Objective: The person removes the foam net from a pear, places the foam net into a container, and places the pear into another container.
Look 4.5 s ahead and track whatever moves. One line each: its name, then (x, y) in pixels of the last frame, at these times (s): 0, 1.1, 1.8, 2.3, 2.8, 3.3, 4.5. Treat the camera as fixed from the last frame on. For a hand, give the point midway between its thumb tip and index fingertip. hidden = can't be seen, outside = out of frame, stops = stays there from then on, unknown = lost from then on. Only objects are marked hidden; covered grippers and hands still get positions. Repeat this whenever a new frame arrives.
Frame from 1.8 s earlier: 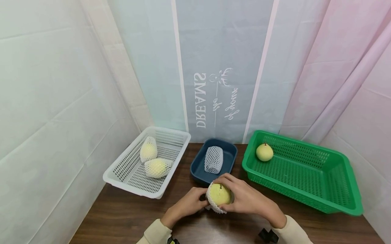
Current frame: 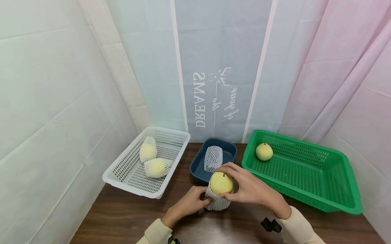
yellow pear: (221, 184) (229, 172) (233, 166) (236, 162) (241, 158) (246, 156) (255, 148)
white foam net: (217, 201) (218, 193) (219, 189) (219, 185) (217, 181) (216, 174) (219, 163)
left hand: (218, 200) (217, 198) (218, 194) (217, 190) (215, 186) (213, 180) (218, 169)
right hand: (221, 186) (228, 173) (233, 166) (236, 162) (241, 158) (247, 155) (256, 147)

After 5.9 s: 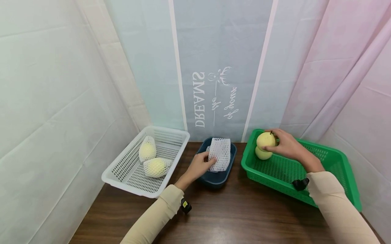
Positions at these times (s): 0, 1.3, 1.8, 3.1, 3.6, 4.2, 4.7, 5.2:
yellow pear: (266, 142) (276, 143) (280, 145) (280, 153) (280, 154) stops
left hand: (220, 159) (221, 160) (221, 162) (221, 161) (228, 166) (229, 169) stops
right hand: (268, 140) (279, 140) (284, 143) (285, 151) (284, 153) stops

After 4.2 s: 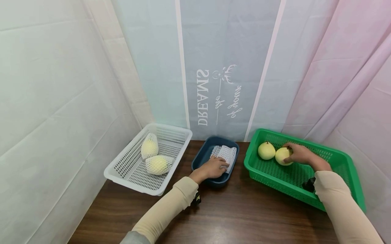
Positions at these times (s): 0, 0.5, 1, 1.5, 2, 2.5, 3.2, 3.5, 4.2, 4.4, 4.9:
left hand: (232, 168) (231, 170) (231, 169) (229, 167) (227, 164) (226, 163) (225, 164) (225, 164) (218, 162) (216, 161) (209, 159)
right hand: (288, 155) (288, 155) (289, 155) (288, 152) (286, 147) (280, 144) (267, 147) (261, 150) (241, 156) (234, 157) (217, 161)

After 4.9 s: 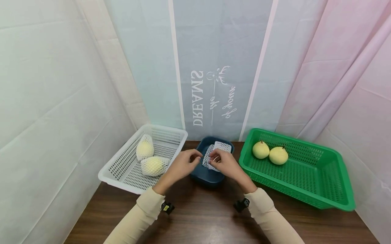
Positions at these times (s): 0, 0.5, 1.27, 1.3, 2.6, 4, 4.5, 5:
left hand: (204, 158) (197, 156) (182, 148) (182, 148) (170, 143) (165, 166) (164, 161) (164, 163)
right hand: (212, 160) (201, 161) (186, 162) (186, 162) (178, 161) (175, 162) stops

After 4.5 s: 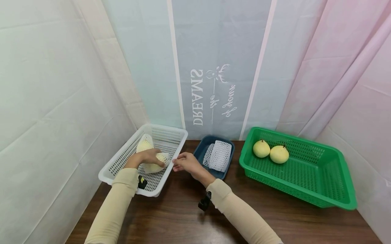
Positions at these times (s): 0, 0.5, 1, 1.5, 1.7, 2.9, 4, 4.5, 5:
pear wrapped in foam net: (155, 163) (156, 163) (157, 160) (159, 157) (160, 155) (166, 148) (173, 144) (178, 144) (183, 145)
left hand: (164, 160) (164, 163) (165, 159) (167, 156) (169, 154) (173, 148) (180, 142) (185, 142) (190, 144)
right hand: (175, 161) (174, 161) (174, 161) (174, 161) (174, 161) (176, 160) (181, 151) (185, 150) (190, 150)

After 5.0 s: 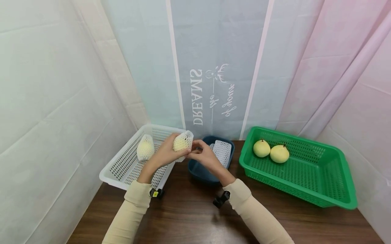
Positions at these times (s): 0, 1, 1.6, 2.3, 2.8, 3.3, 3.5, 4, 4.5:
pear wrapped in foam net: (182, 144) (190, 153) (196, 160) (201, 169) (204, 178) (208, 184) (209, 186) (212, 194) (212, 197)
left hand: (189, 143) (196, 153) (201, 160) (205, 169) (208, 178) (212, 185) (212, 187) (215, 194) (216, 198)
right hand: (189, 149) (199, 155) (207, 162) (214, 169) (216, 178) (220, 186) (220, 188) (223, 194) (223, 198)

